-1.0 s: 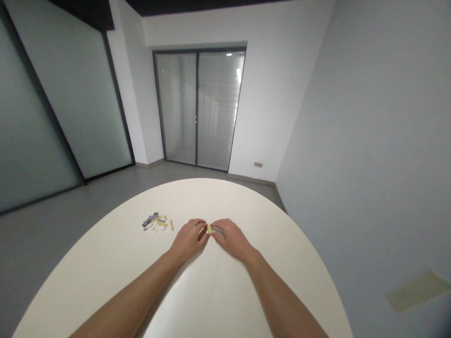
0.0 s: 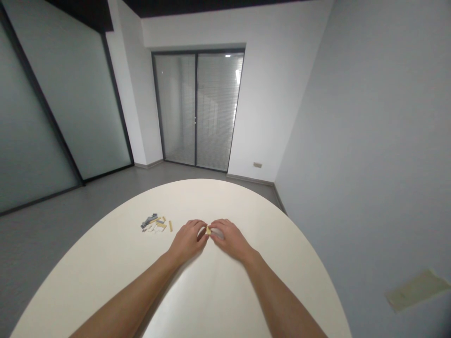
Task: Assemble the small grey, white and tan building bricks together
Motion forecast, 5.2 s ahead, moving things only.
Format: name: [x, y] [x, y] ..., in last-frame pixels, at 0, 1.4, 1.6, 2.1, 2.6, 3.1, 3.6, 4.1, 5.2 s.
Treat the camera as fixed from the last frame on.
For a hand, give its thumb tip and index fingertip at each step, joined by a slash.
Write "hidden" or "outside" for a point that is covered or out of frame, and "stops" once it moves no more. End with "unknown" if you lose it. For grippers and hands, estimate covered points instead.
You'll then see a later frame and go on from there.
small tan brick assembly: [209, 230] [232, 218] [235, 216] [238, 214] stops
long narrow tan brick: [171, 226] [171, 226] [171, 226] [171, 226] [171, 226] [171, 226] hidden hidden [185, 219]
left hand: [206, 233]/[209, 228] [205, 234]/[208, 227] [205, 234]/[208, 228] [205, 234]/[208, 228] [205, 234]/[208, 228] [206, 234]/[208, 228] [195, 223]/[191, 217] [197, 225]/[191, 219] [183, 220]/[187, 215]
right hand: [212, 234]/[208, 229] [233, 220]/[233, 218] [237, 218]/[237, 217] [239, 216]/[239, 214] [241, 217]/[240, 213] [238, 216]/[237, 212] [225, 224]/[222, 224] stops

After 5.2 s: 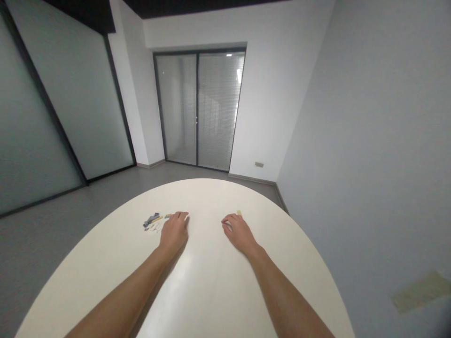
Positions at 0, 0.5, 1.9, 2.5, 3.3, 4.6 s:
long narrow tan brick: [187, 219] [191, 222] [211, 225] stops
left hand: [185, 219]/[188, 215] [187, 224]/[194, 217] [204, 232]/[210, 223] [206, 234]/[211, 223] stops
right hand: [226, 224]/[223, 224] [226, 224]/[223, 224] [214, 238]/[212, 219] [213, 236]/[211, 221] stops

